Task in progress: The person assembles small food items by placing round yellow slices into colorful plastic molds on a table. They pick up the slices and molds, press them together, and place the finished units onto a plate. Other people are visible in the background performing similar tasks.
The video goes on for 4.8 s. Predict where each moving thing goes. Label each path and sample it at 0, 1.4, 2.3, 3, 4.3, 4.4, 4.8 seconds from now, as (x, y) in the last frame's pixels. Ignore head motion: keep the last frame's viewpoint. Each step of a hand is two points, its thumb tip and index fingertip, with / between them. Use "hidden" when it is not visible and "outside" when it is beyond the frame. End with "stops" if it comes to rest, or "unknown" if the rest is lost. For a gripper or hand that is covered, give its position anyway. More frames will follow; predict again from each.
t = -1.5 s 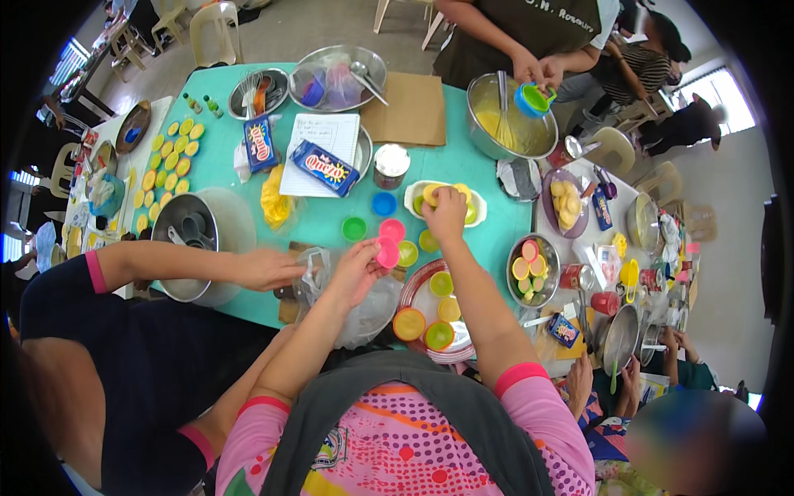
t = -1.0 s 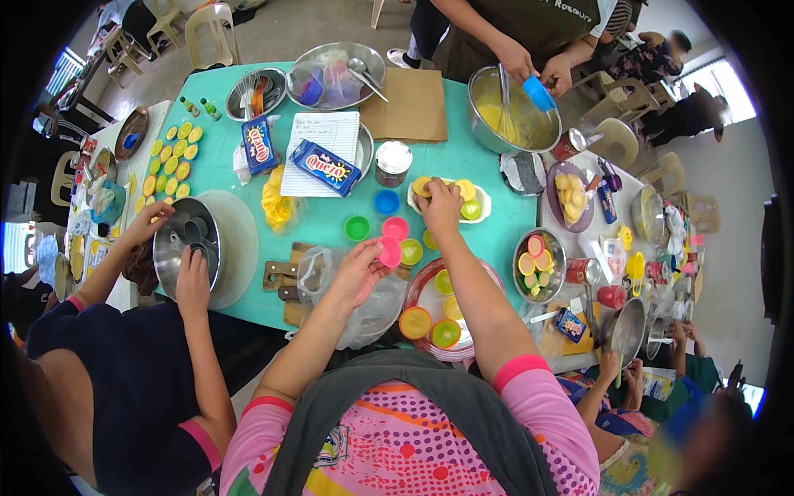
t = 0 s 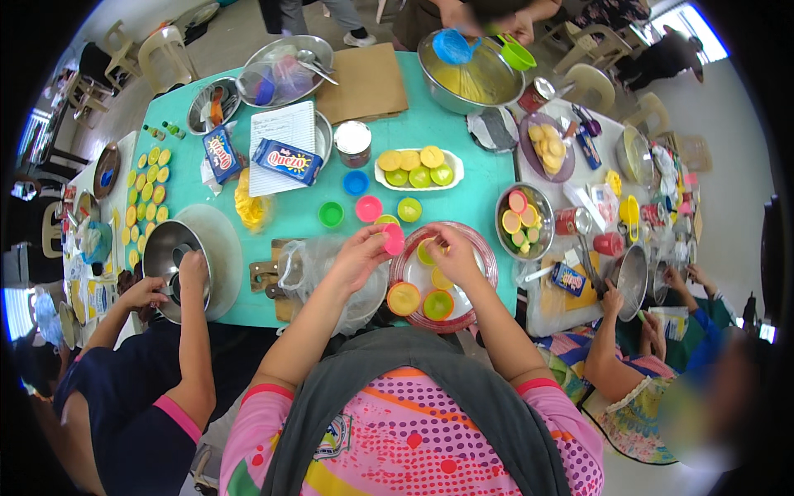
pink plastic mold: (392, 239) (364, 209) (353, 182) stops
translucent plastic bag: (329, 283) (334, 283) (323, 290) (310, 308) (274, 273) (275, 275) (315, 308)
left hand: (384, 233)/(388, 226) (326, 239)/(335, 265) (350, 308)/(345, 305) (307, 301)/(299, 288) (281, 255)/(263, 258) (292, 259)/(264, 262) (290, 296)/(314, 295)
right hand: (425, 249)/(426, 227) (361, 224)/(370, 189) (335, 286)/(329, 282) (311, 285)/(308, 280) (359, 250)/(358, 236) (360, 250)/(359, 231) (344, 269)/(336, 268)

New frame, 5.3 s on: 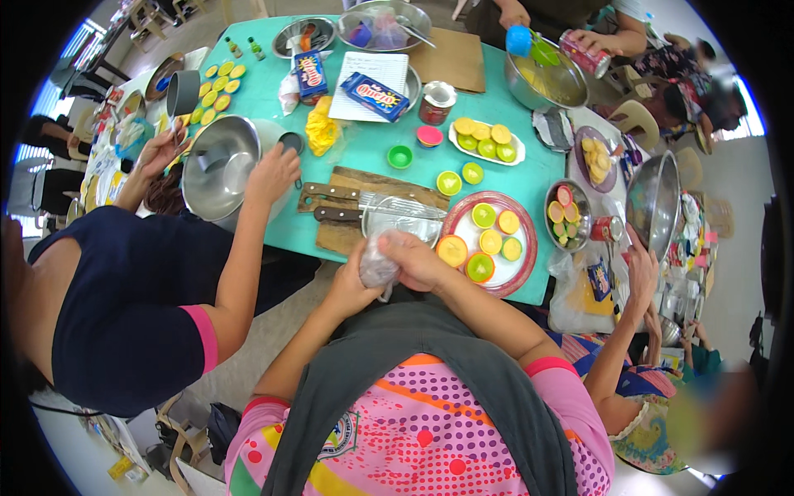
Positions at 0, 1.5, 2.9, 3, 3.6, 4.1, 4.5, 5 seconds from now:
translucent plastic bag: (378, 262) (320, 260) (337, 265) (339, 264) (334, 258) stops
orange plastic mold: (450, 250) hidden hidden hidden (460, 240) (465, 218) (461, 219) (449, 215)
large round yellow cake: (452, 249) hidden hidden hidden (462, 238) (473, 218) (470, 220) (455, 215)
left hand: (387, 284)/(369, 238) (312, 264)/(298, 245) (326, 241)/(308, 233) (329, 242)/(310, 232) (414, 225)/(411, 202) (462, 221)/(458, 213) (458, 218)/(458, 212) (455, 221)/(447, 209)
right hand: (382, 235)/(368, 241) (333, 253)/(321, 243) (370, 221)/(360, 213) (396, 207)/(386, 199) (463, 255)/(460, 221) (461, 234)/(470, 202) (458, 236)/(469, 202) (452, 234)/(461, 203)

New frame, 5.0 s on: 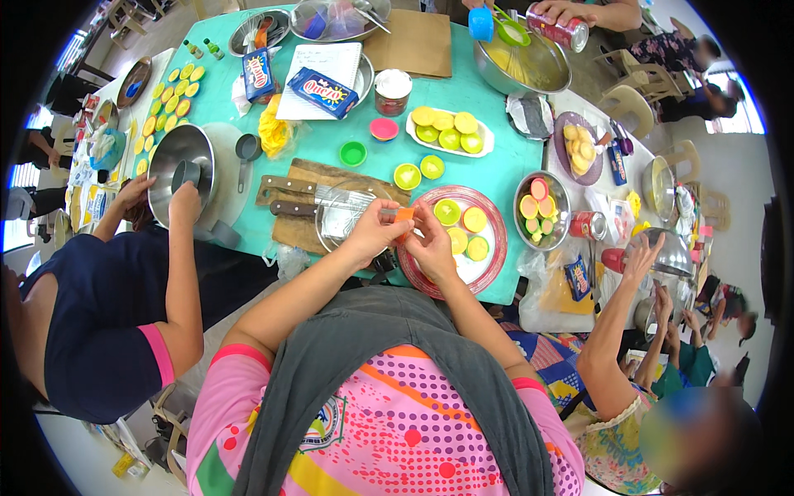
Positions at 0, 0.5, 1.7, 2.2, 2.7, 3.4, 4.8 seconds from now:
pink plastic mold: (385, 128) (385, 128) (385, 128) (386, 130) (379, 128) (368, 139) (370, 130)
orange plastic mold: (401, 216) (373, 226) (320, 193) (340, 162) (336, 149) (347, 147) (372, 134)
large round yellow cake: (407, 216) (392, 221) (358, 223) stops
left hand: (407, 222)/(402, 208) (374, 205)/(381, 206) (305, 187)/(315, 179) (322, 156)/(338, 153) (327, 142)/(333, 139) (336, 142)/(348, 135) (357, 201)/(359, 189)
right hand: (406, 235)/(417, 201) (407, 227)/(397, 198) (369, 179)/(367, 155) (387, 146)/(389, 136) (380, 146)/(384, 137) (361, 159)/(371, 148) (417, 186)/(403, 169)

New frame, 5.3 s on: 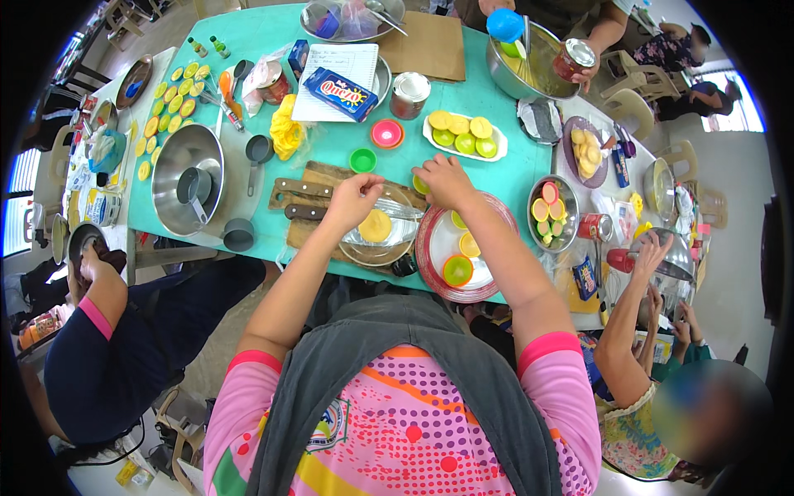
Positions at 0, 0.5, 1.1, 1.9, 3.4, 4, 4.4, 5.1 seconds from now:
yellow plastic mold: (421, 184) (403, 185) (417, 185) (430, 196) (373, 255) (404, 240) (416, 240) (364, 230)
round green cake: (421, 182) (398, 191) (423, 198) hidden (373, 205) stops
yellow plastic mold: (467, 214) (467, 214) (467, 214) (467, 214) (467, 214) (459, 216) (441, 211) (432, 216)
round green cake: (467, 213) (467, 213) (467, 213) (467, 213) (467, 213) (459, 214) (443, 211) (437, 219)
left hand: (380, 188)/(380, 182) (405, 181)/(407, 172) (423, 194)/(421, 169) (430, 211)/(434, 184) (367, 273)/(383, 241) (420, 221)/(422, 219) (447, 223)/(442, 204) (440, 222)/(422, 213)
right hand: (433, 196)/(418, 173) (403, 199)/(407, 171) (423, 194)/(416, 174) (446, 199)/(427, 179) (397, 212)/(379, 191) (457, 230)/(456, 196) (441, 229)/(445, 197) (436, 228)/(436, 198)

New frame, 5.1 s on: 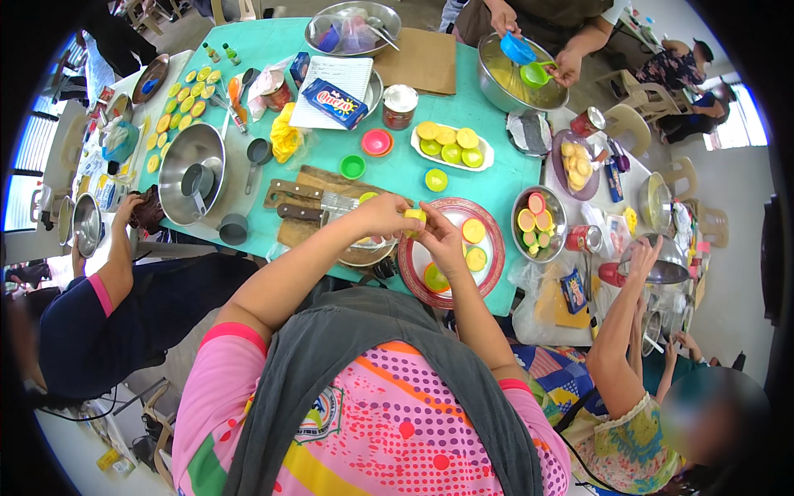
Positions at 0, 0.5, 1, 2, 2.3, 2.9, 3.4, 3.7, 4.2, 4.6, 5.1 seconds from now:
yellow plastic mold: (347, 229) (308, 219) (279, 234) (345, 166) (358, 171) stops
yellow plastic mold: (414, 219) (331, 194) (294, 208) (361, 168) (359, 169) stops
round green cake: (418, 222) (368, 203) (339, 208) (371, 201) stops
red plastic mold: (473, 232) (473, 232) (473, 232) (473, 232) (473, 232) (473, 222) (397, 218) (380, 218) (370, 222) (371, 226) (364, 233)
small round yellow cake: (473, 231) (473, 231) (473, 231) (473, 231) (473, 231) (473, 221) (403, 218) (387, 217) (378, 221) (385, 224) (382, 232)
left hand: (421, 225)/(407, 217) (324, 189)/(332, 197) (286, 204)/(298, 209) (348, 155)/(347, 155) (361, 162)/(360, 154) (397, 193)/(402, 180) (401, 214)/(407, 209) (384, 211)/(392, 209) (379, 204)/(385, 219) (383, 205)/(382, 225) (379, 212)/(376, 229)
right hand: (418, 232)/(420, 203) (376, 215)/(374, 192) (345, 219)/(341, 195) (365, 164)/(369, 154) (453, 190)/(458, 181) (462, 231)/(475, 209) (406, 232)/(408, 204) (391, 235)/(393, 204) (386, 241)/(383, 205) (393, 240)/(385, 209) (395, 247)/(385, 219)

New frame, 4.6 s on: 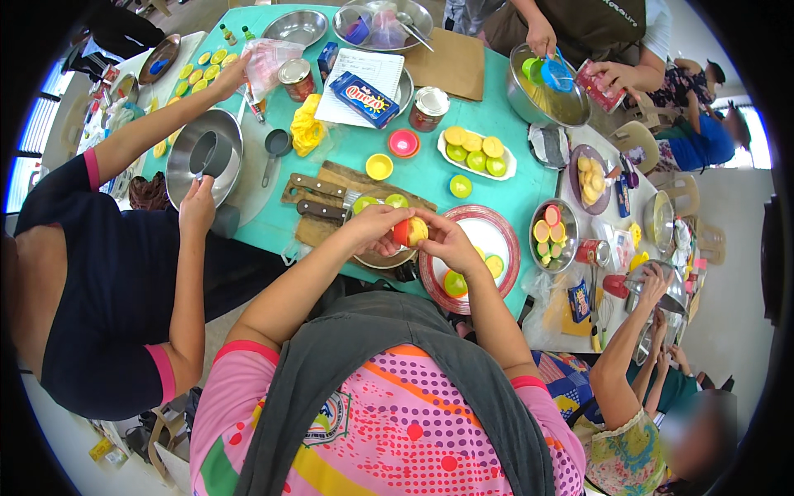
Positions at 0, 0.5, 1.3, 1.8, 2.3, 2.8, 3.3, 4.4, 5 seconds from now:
red plastic mold: (402, 232) (395, 238) (355, 200) (343, 215) (346, 215) (368, 224) hidden hidden (363, 225)
left hand: (410, 210)/(406, 228) (406, 216)/(400, 233) (346, 188)/(363, 186) (356, 205)/(357, 208) (360, 208)/(360, 210) (381, 234)/(376, 224) (386, 248)/(380, 244) (384, 250)/(377, 246) (381, 231)/(369, 214)
right hand: (419, 246)/(411, 213) (419, 253)/(411, 224) (410, 242)/(407, 216) (406, 240)/(406, 217) (409, 239)/(406, 222) (409, 238)/(408, 222) (408, 240)/(408, 226) (414, 242)/(415, 223) (402, 211)/(407, 193)

